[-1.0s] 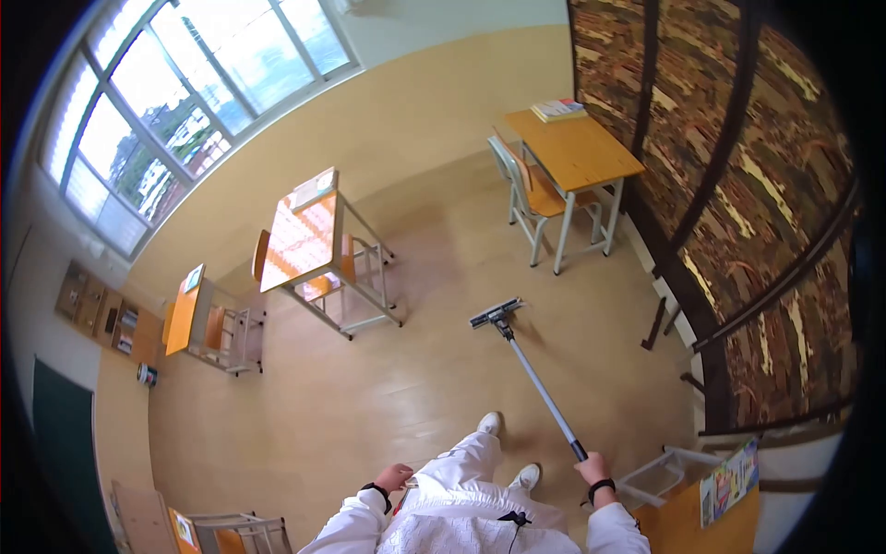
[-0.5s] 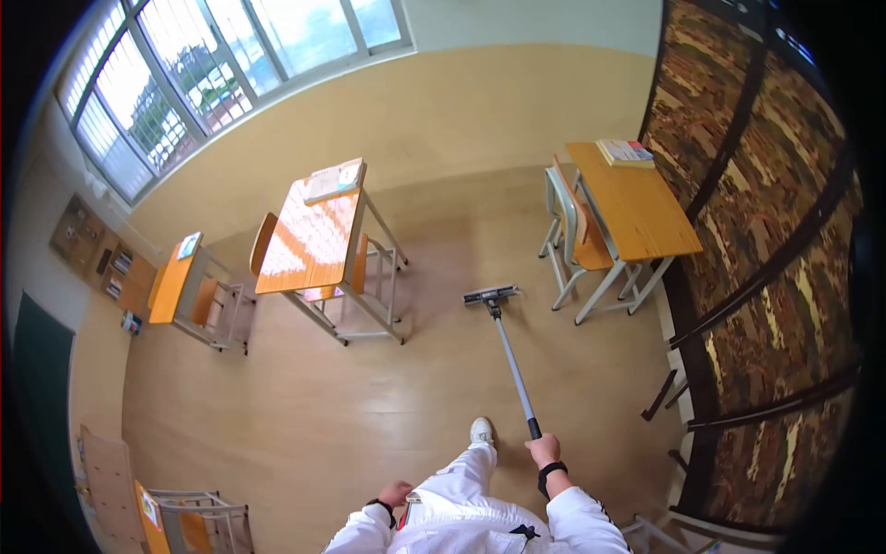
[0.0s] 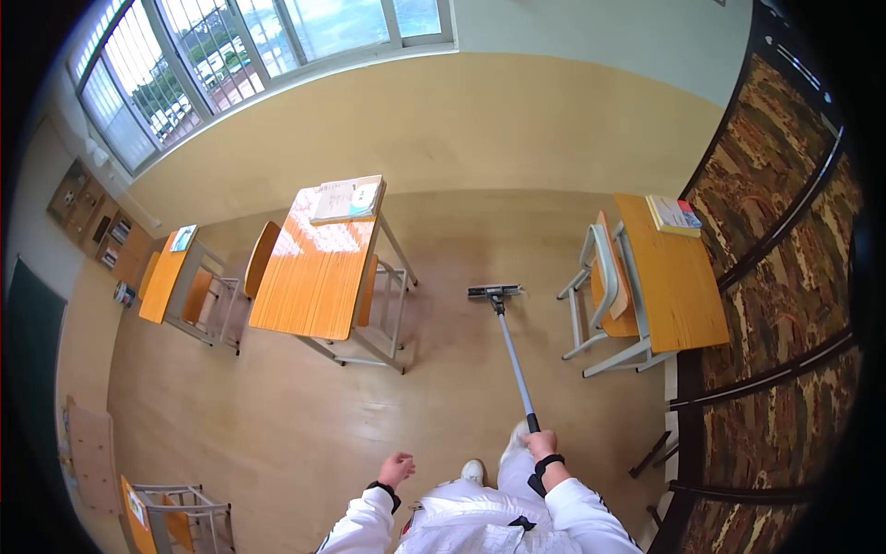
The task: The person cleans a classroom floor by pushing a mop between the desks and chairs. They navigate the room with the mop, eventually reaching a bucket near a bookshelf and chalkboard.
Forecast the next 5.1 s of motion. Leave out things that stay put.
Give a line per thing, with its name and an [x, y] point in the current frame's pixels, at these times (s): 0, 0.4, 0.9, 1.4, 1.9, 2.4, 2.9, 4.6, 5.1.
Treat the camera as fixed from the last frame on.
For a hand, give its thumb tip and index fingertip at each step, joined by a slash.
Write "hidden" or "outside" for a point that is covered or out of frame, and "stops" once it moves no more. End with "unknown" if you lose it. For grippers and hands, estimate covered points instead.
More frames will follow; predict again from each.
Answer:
grey long-handled mop: [514, 357] [525, 264] [534, 191] [529, 149] [539, 152] [540, 146] [473, 125] [253, 165] [222, 182]
left hand: [410, 460]/[412, 457] [414, 442]/[414, 445] [462, 335]/[461, 339] [467, 202]/[467, 208] [470, 200]/[470, 206] [520, 176]/[520, 185] [482, 167]/[483, 173] [283, 194]/[286, 195] [229, 187]/[230, 192]
right hand: [524, 437]/[529, 440] [540, 322]/[546, 325] [568, 224]/[572, 227] [586, 156]/[589, 153] [607, 141]/[607, 141] [607, 129]/[605, 128] [529, 114]/[529, 114] [281, 153]/[286, 151] [245, 170]/[250, 168]

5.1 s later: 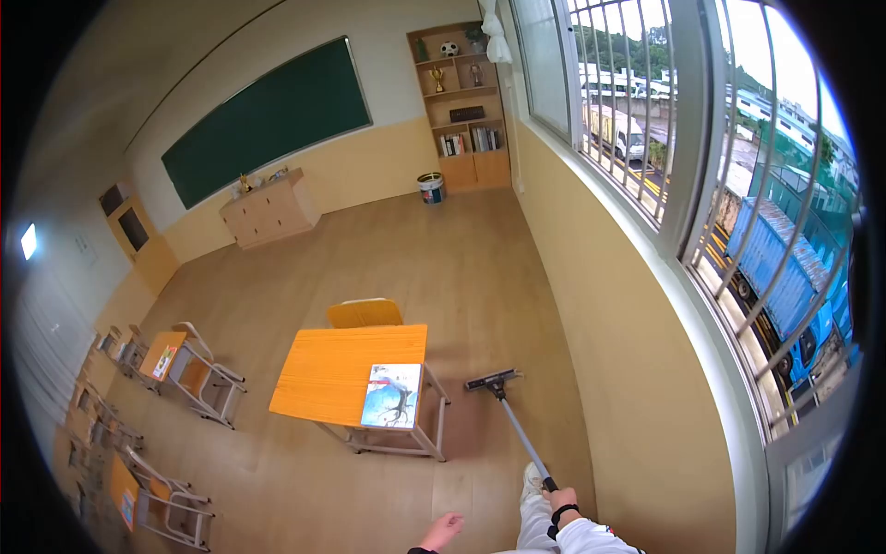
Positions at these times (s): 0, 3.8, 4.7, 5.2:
grey long-handled mop: [522, 434] [388, 144] [370, 134] [378, 127]
left hand: [461, 522]/[460, 517] [361, 184]/[361, 187] [343, 184]/[343, 186] [349, 186]/[350, 189]
right hand: [546, 494]/[556, 497] [387, 145]/[387, 145] [376, 128]/[376, 128] [384, 122]/[383, 122]

